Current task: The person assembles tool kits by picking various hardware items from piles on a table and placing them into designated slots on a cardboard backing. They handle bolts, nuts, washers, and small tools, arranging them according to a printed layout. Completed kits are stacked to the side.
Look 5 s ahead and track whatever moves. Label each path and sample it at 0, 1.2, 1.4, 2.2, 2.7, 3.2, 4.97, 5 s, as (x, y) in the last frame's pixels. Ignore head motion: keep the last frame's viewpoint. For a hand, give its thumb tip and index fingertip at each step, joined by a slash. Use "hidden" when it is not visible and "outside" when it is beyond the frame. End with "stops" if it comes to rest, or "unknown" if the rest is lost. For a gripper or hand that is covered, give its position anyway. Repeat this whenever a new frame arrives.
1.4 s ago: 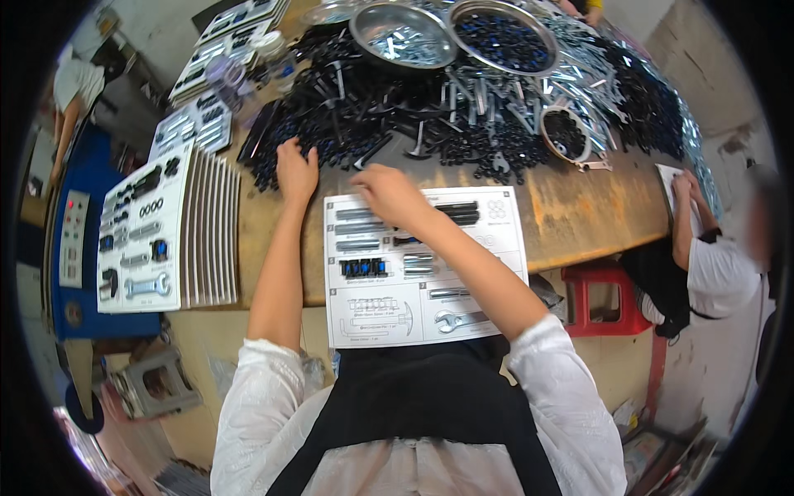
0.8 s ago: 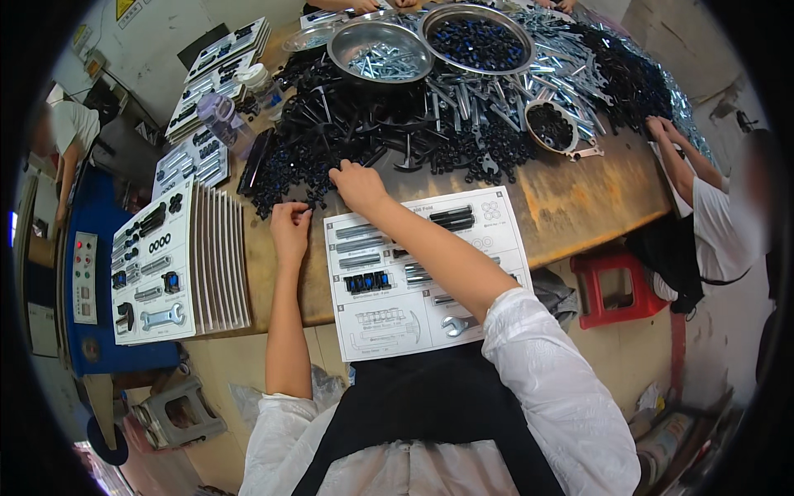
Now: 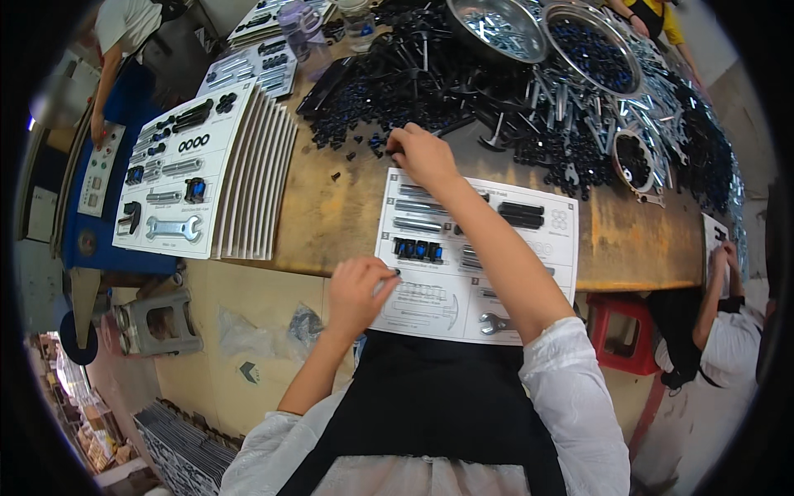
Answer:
short black bolt with blue patch: (396, 272) (403, 290) (405, 289) (396, 291) stops
short black bolt with blue patch: (390, 151) (410, 292) (410, 291) (403, 292) stops
short black bolt with blue patch: hidden hidden hidden (328, 173) (413, 292) stops
short black bolt with blue patch: hidden hidden hidden (388, 167) (417, 298) stops
left hand: (393, 278)/(387, 275) (398, 289)/(395, 285) (401, 291)/(396, 286) (326, 170)/(325, 171) (410, 291)/(409, 285) (334, 167)/(335, 170) (409, 276)/(405, 270) (403, 266)/(398, 260)
right hand: (397, 154)/(394, 147) (411, 303)/(416, 301) (412, 301)/(415, 298) (396, 170)/(395, 162) (420, 299)/(425, 297) (390, 178)/(385, 176) (438, 300)/(435, 295) (437, 297)/(434, 292)

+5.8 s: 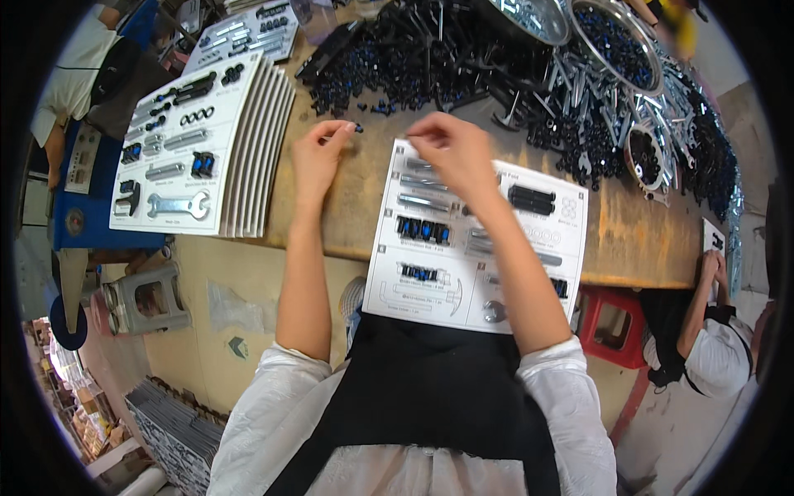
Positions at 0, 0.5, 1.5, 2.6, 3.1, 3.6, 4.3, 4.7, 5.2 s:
black T-handle hex tool: hidden hidden (502, 97) (429, 290) stops
small silver L-shaped hex key: hidden hidden hidden hidden hidden hidden (424, 214) (393, 296) (402, 299)
short black bolt with blue patch: (357, 128) (444, 276) (448, 277) (448, 277) (448, 277) hidden hidden hidden hidden
left hand: (350, 128)/(349, 130) (435, 272)/(433, 269) (405, 233)/(408, 230) (401, 291)/(402, 280) (364, 239)/(359, 229) (362, 202)/(365, 202) (361, 207)/(368, 216) (357, 207)/(365, 216) (384, 300)/(385, 277)
right hand: (415, 138)/(416, 134) (454, 288)/(457, 285) (496, 124)/(502, 114) (451, 304)/(455, 291) (494, 219)/(492, 203) (508, 20)/(512, 18) (439, 234)/(441, 227) (412, 306)/(413, 300) (431, 305)/(437, 300)

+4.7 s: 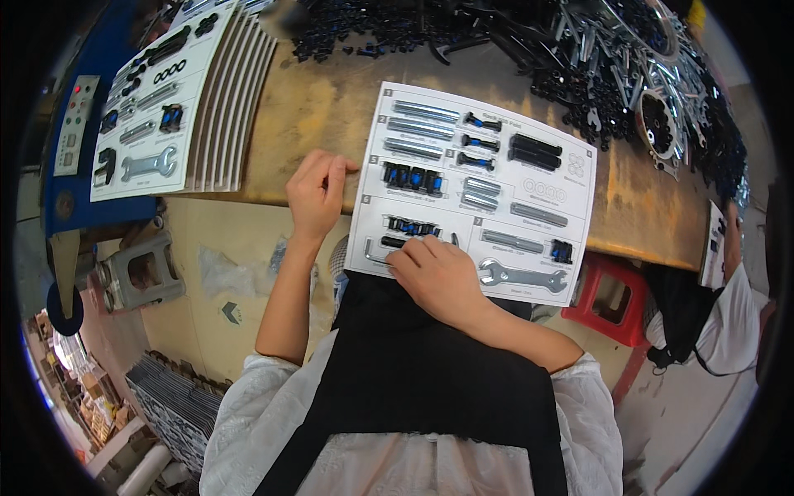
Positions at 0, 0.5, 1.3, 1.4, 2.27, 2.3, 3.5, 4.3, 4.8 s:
small silver L-shaped hex key: (376, 258) (386, 261) (406, 261) stops
black hex nut: hidden hidden hidden hidden hidden hidden (561, 148) (579, 156) (579, 156)
black hex nut: hidden hidden hidden hidden hidden hidden (559, 155) (578, 165) (578, 165)
black hex nut: hidden hidden hidden hidden hidden hidden (602, 163) (584, 167) (584, 167)
left hand: (337, 159)/(347, 170) (367, 263)/(368, 236) (452, 215)/(460, 206) (492, 204)/(499, 197) (586, 134)/(589, 125) (592, 141)/(595, 133) (556, 162)/(578, 133) (587, 172)/(604, 144) (527, 159)/(540, 148)
right hand: (399, 269)/(399, 262) (420, 268)/(426, 262) (604, 139)/(606, 139) (608, 141)/(608, 141) (594, 124)/(603, 117) (595, 125)/(603, 119) (587, 160)/(594, 148) (647, 123)/(656, 115) (634, 114)/(637, 98)

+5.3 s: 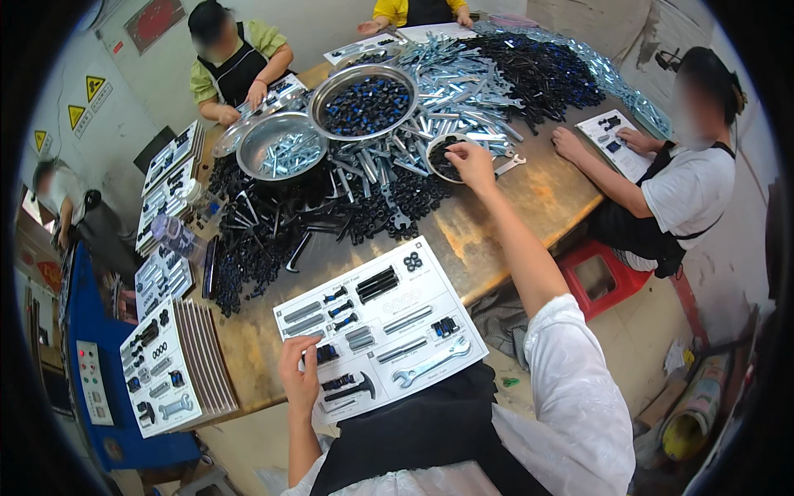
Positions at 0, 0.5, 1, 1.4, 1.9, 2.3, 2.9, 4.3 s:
black flat washer: hidden hidden hidden (418, 295) (405, 300) (395, 304) hidden hidden
left hand: (311, 347)/(316, 342) (315, 347)/(319, 341) (386, 324)/(383, 318) (392, 313)/(386, 305) (387, 313)/(383, 306) (393, 312)/(394, 307) (402, 310)/(403, 304) (386, 319)/(386, 315)
right hand: (447, 155)/(449, 150) (405, 297)/(412, 294) (411, 291)/(428, 291) (411, 291)/(426, 290) (450, 154)/(457, 154) (413, 298)/(405, 295) (427, 297)/(418, 294) (414, 304)/(403, 304)

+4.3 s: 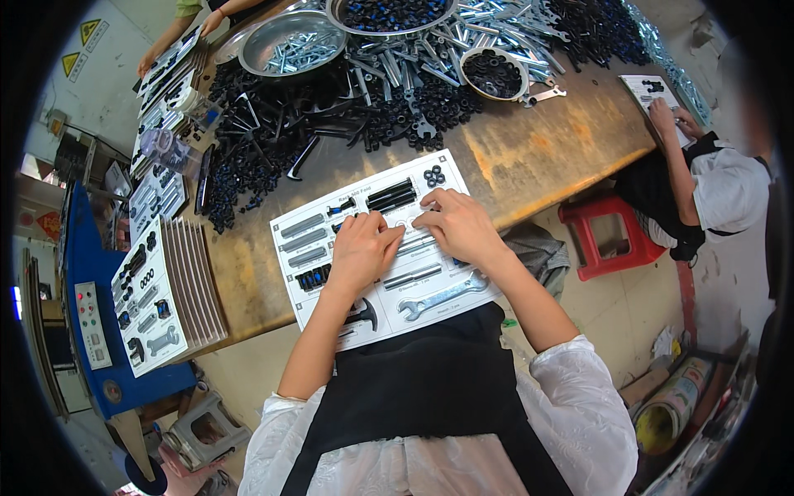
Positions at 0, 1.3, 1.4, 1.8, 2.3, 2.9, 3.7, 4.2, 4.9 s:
white printed tool kit card: (385, 248) (362, 253) (336, 257) (183, 266) (151, 295) (151, 302) (136, 306) stops
left hand: (398, 239)/(399, 233) (299, 334)/(284, 302) (277, 343)/(261, 310) (154, 351)/(144, 323) (119, 349)/(114, 331) (128, 355)/(124, 343) (269, 288)/(260, 265) (262, 310)/(263, 291) (273, 299)/(279, 300)
right hand: (432, 224)/(419, 223) (470, 157)/(464, 160) (450, 136)/(442, 140) (249, 117)/(246, 124) (170, 228)/(170, 231) (177, 229)/(178, 229) (417, 226)/(433, 234) (412, 226)/(425, 236) (410, 229)/(421, 241)

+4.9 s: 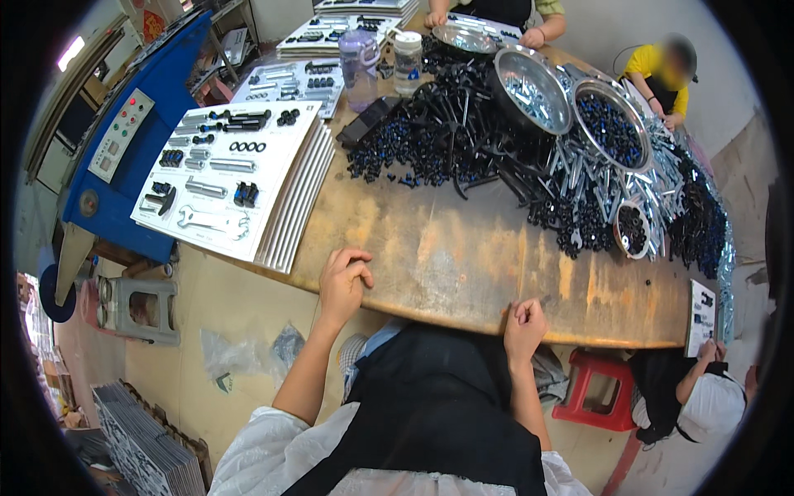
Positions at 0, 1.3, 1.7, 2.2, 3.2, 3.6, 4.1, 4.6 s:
white printed tool kit card: (702, 317) (702, 317) (702, 317) (702, 317) (634, 314) (640, 318) (617, 335) (583, 334)
silver open-ended wrench: hidden (575, 227) (580, 224) (634, 242) hidden hidden hidden hidden
left hand: (360, 275)/(366, 280) (349, 272)/(356, 277) (349, 270)/(357, 277) (346, 273)/(352, 278) (338, 272)/(345, 276) (346, 268)/(353, 271) (504, 385)/(511, 378) (498, 372)/(485, 384)
right hand: (517, 302)/(521, 317) (550, 264)/(555, 256) (574, 240)/(579, 234) (636, 270)/(633, 264) (642, 353)/(640, 349) (639, 364)/(650, 357) (613, 382)/(629, 377) (568, 389)/(590, 390)

